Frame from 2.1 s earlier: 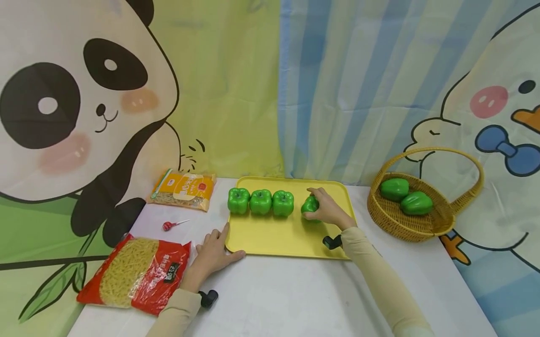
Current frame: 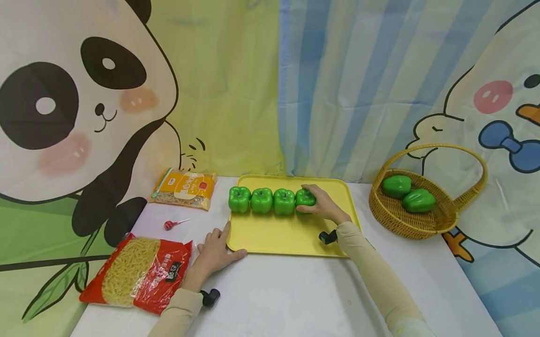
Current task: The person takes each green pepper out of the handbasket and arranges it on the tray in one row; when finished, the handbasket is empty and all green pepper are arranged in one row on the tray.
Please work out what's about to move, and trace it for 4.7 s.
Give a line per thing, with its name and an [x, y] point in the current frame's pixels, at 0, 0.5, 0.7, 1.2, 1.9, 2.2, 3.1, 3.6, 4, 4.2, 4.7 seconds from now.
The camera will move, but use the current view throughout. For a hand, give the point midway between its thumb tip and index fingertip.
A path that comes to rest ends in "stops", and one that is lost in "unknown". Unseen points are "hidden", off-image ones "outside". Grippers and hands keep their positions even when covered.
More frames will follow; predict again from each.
right hand: [297, 197] [298, 198] [298, 198] [301, 196] [343, 189] [376, 184] [423, 173] [421, 181] [411, 187] [409, 187] [419, 194]

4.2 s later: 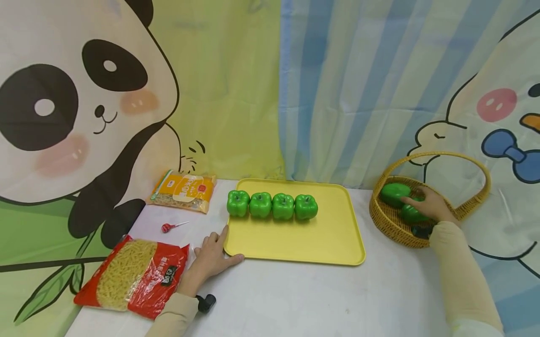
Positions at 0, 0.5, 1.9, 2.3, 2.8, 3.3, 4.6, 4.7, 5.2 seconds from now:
green bell pepper: [415, 213] [413, 212] [421, 203] [422, 200] [398, 202] [373, 204] [328, 212] stops
right hand: [410, 194] [421, 202] [419, 197] [418, 195] [395, 198] [369, 202] [325, 213] stops

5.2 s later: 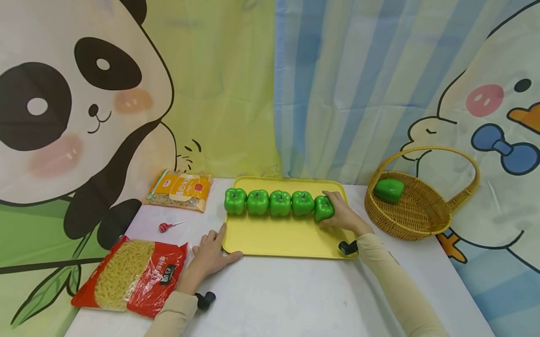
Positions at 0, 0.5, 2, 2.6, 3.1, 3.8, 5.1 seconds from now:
green bell pepper: [388, 190] [388, 190] [388, 190] [388, 190] [387, 190] [387, 189] [400, 197]
right hand: [320, 208] [320, 207] [401, 181] [402, 175] [395, 178] [392, 191] [398, 190]

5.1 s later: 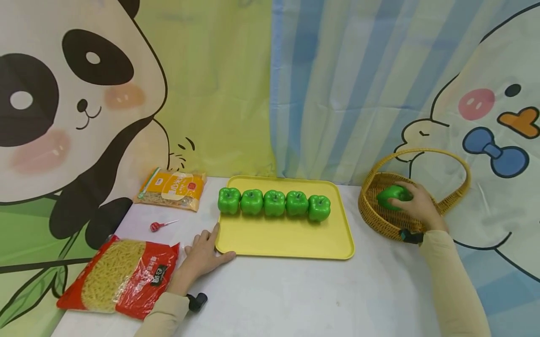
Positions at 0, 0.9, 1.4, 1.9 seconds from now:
green bell pepper: [394, 198] [365, 202] [347, 206] [341, 206]
right hand: [392, 191] [362, 196] [342, 203] [338, 205]

